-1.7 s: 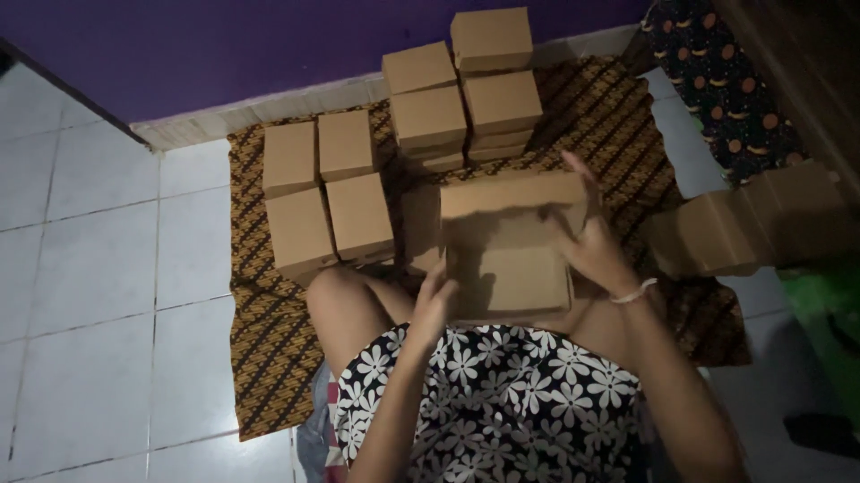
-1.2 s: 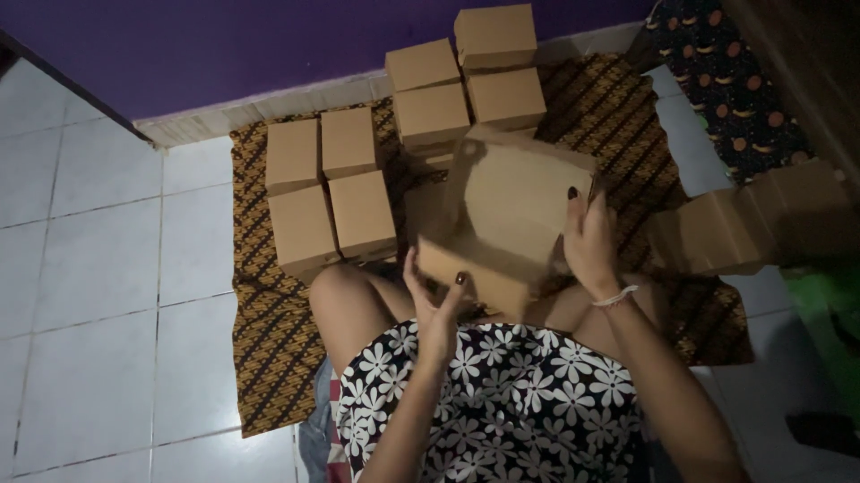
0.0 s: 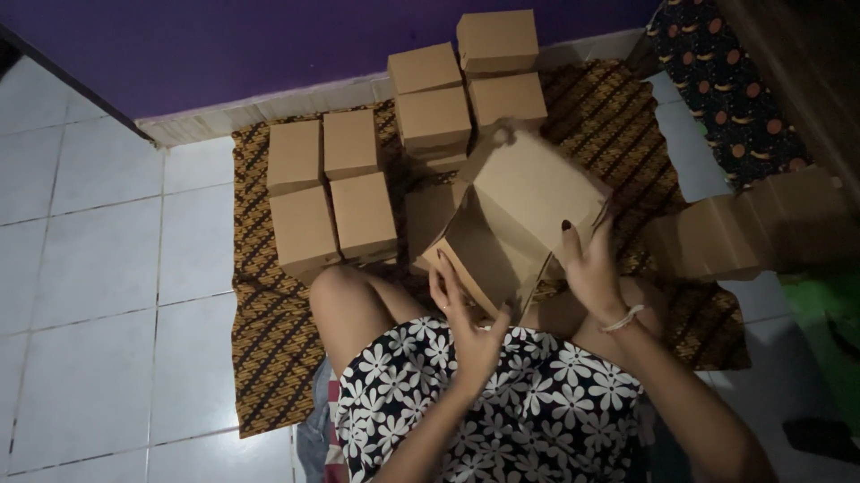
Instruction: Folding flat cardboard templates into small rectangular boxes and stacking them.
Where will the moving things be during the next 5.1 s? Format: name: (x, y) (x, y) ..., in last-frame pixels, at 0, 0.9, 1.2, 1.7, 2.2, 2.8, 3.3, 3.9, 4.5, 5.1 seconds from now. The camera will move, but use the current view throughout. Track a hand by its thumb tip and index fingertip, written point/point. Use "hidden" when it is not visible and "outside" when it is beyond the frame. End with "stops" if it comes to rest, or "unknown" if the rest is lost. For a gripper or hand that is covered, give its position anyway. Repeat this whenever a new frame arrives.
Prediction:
brown cardboard box: (515, 225) (474, 230) (470, 230) (465, 231) (510, 261) (526, 285) (529, 291) (521, 298) (520, 275) (504, 283)
left hand: (505, 306)/(439, 252) (491, 270)/(434, 231) (472, 263)/(436, 233) (470, 279)/(419, 243) (487, 296)/(443, 197) (486, 333)/(464, 253) (489, 335)/(470, 261) (481, 331)/(466, 253) (490, 315)/(434, 236) (468, 288)/(461, 259)
right hand: (564, 232)/(591, 201) (550, 267)/(518, 221) (542, 266)/(503, 223) (510, 287)/(499, 235) (548, 305)/(520, 301) (571, 321)/(579, 266) (575, 320)/(591, 275) (562, 333)/(579, 287) (533, 354)/(581, 284) (533, 336)/(564, 267)

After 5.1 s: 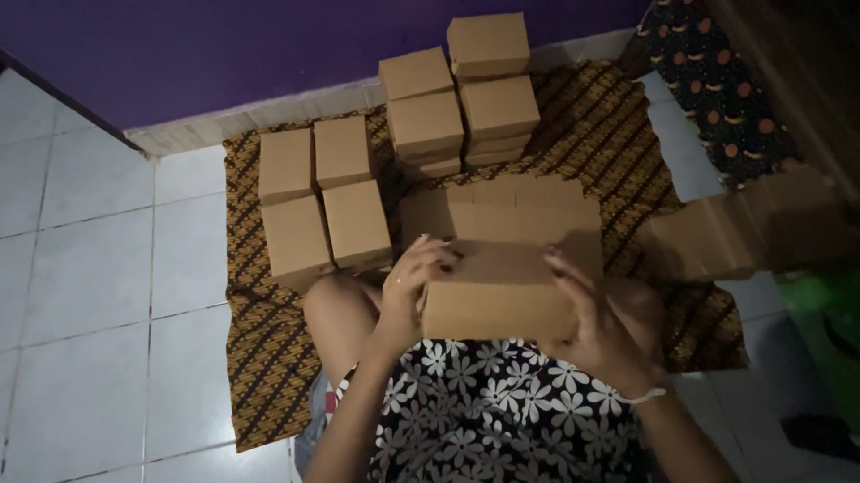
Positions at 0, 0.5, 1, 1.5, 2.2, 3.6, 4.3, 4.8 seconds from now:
brown cardboard box: (499, 290) (509, 245) (511, 108) (506, 101) stops
left hand: (462, 296)/(455, 267) (465, 314)/(455, 295) (396, 341)/(376, 310) stops
right hand: (529, 342)/(558, 273) (553, 275)/(544, 252) (548, 126)/(551, 115) (541, 118)/(555, 119) (540, 107)/(542, 110) (529, 116)/(552, 102) (474, 295)/(478, 267) (485, 284)/(478, 269)

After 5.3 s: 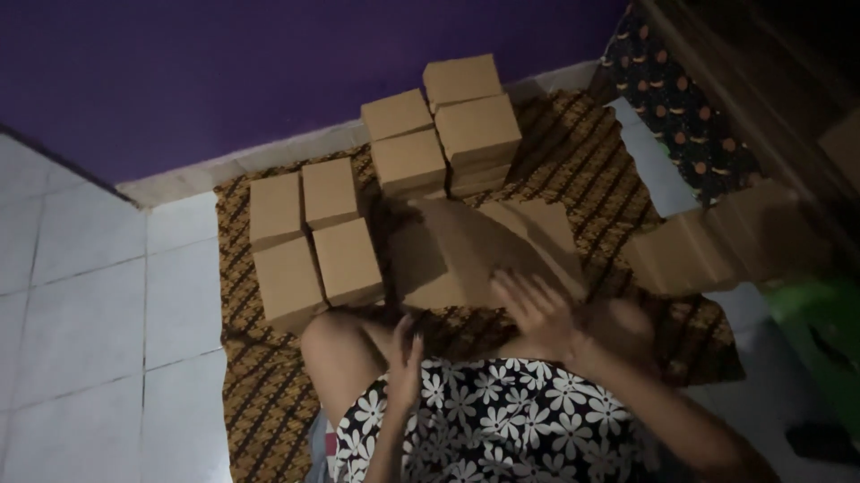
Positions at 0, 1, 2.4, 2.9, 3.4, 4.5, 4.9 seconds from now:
die-cut cardboard box template: (494, 260) (467, 442) (507, 370) (495, 348) (504, 311) (485, 331) (512, 325)
left hand: (414, 340)/(408, 317) (409, 399)/(440, 366) (449, 353)/(455, 356) (451, 331)/(452, 323) (479, 308)/(475, 285) (496, 316)/(478, 299) (424, 311)/(425, 283)
right hand: (503, 298)/(495, 280) (508, 341)/(494, 317) (518, 367)/(509, 360) (516, 341)/(505, 338) (514, 255)/(507, 265) (507, 331)/(505, 304) (595, 337)/(592, 296)

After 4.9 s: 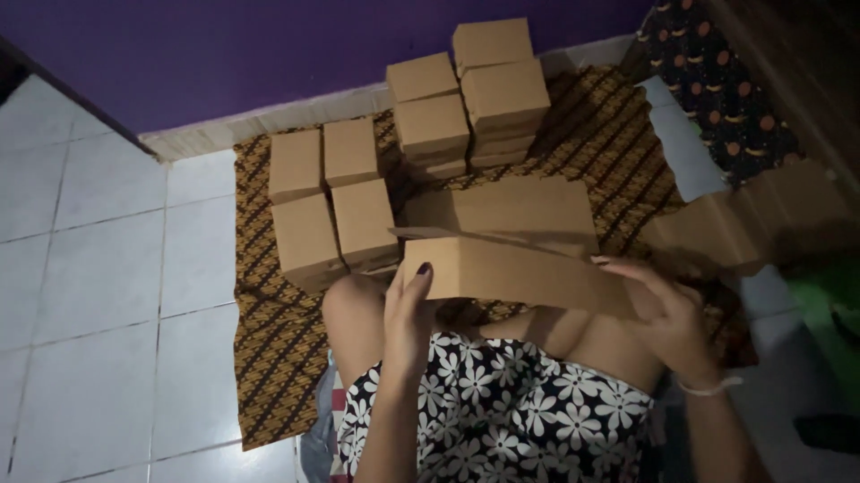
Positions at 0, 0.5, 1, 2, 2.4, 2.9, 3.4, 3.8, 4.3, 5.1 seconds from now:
die-cut cardboard box template: (517, 272) (509, 266) (498, 268) (506, 263) (507, 263) (503, 266) (498, 265) (494, 264) (488, 263) (523, 280)
left hand: (427, 267)/(430, 242) (501, 298)/(466, 271) (459, 265)/(479, 266) (473, 290)/(468, 275) (498, 300)/(500, 272) (494, 300)/(495, 276) (488, 300)/(491, 278) (480, 297)/(477, 274) (487, 300)/(484, 276) (528, 343)/(532, 345)
right hand: (601, 308)/(602, 266) (578, 269)/(566, 265) (558, 271)/(560, 246) (550, 274)/(547, 264) (529, 277)/(534, 273) (522, 278)/(523, 274) (508, 279)/(509, 273) (505, 280)/(500, 272) (492, 287)/(487, 283) (565, 294)/(606, 209)

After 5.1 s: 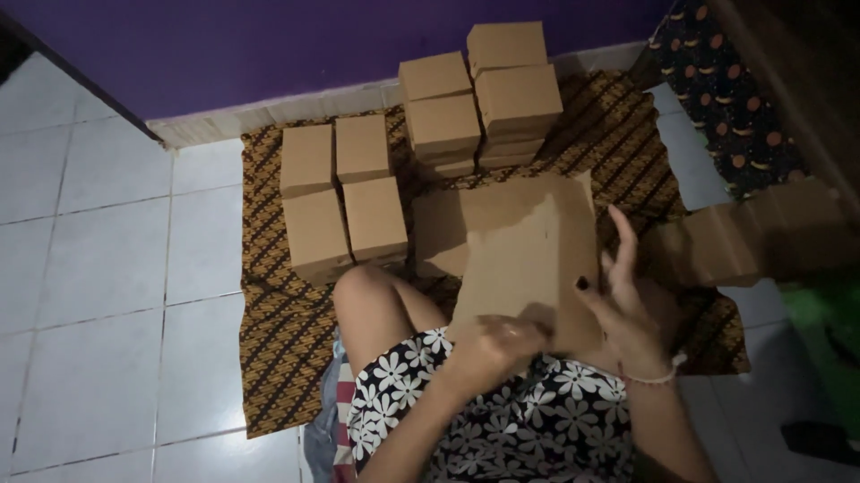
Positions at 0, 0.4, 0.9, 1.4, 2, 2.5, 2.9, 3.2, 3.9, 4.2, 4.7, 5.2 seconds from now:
die-cut cardboard box template: (531, 278) (571, 237) (522, 306) (534, 305) (530, 303) (521, 281) (504, 280) (508, 278) (505, 276) (506, 262) (500, 262) (501, 252)
left hand: (532, 340)/(536, 342) (540, 354)/(547, 292) (513, 308)/(515, 318) (545, 327)/(543, 356) (532, 326)/(523, 337) (533, 316)/(534, 335) (529, 306)/(538, 319) (525, 308)/(534, 318) (526, 305)/(536, 316) (526, 308)/(536, 309) (531, 302)/(535, 293) (524, 301)/(530, 286)
right hand: (572, 293)/(616, 211) (551, 306)/(667, 268) (540, 348)/(569, 306) (570, 311)/(578, 305) (569, 317)/(576, 311) (552, 309)/(558, 300) (550, 305)/(556, 301) (549, 308)/(554, 302) (544, 306)/(552, 301) (537, 299)/(545, 298) (532, 291)/(547, 291) (527, 291)/(555, 303)

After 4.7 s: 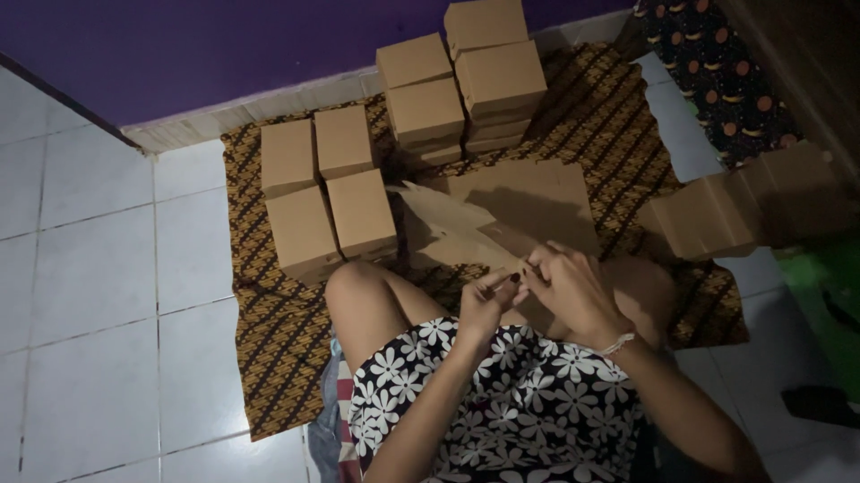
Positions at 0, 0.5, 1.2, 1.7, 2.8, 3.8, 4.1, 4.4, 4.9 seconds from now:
die-cut cardboard box template: (486, 247) (486, 236) (460, 237) (465, 230) (468, 236) (474, 245) (472, 260) (464, 243) (448, 278)
left hand: (520, 285)/(524, 275) (514, 284)/(519, 268) (501, 281)/(496, 266) (499, 283)/(495, 265) (487, 270)/(490, 259) (510, 276)/(499, 260) (512, 281)/(504, 272) (513, 284)/(505, 287) (513, 297)/(509, 289)
right hand: (521, 274)/(536, 272) (515, 274)/(545, 284) (519, 276)/(525, 266) (509, 283)/(519, 267) (495, 275)/(496, 266) (515, 262)/(513, 259) (519, 270)/(515, 267) (522, 281)/(515, 277) (542, 293)/(526, 272)

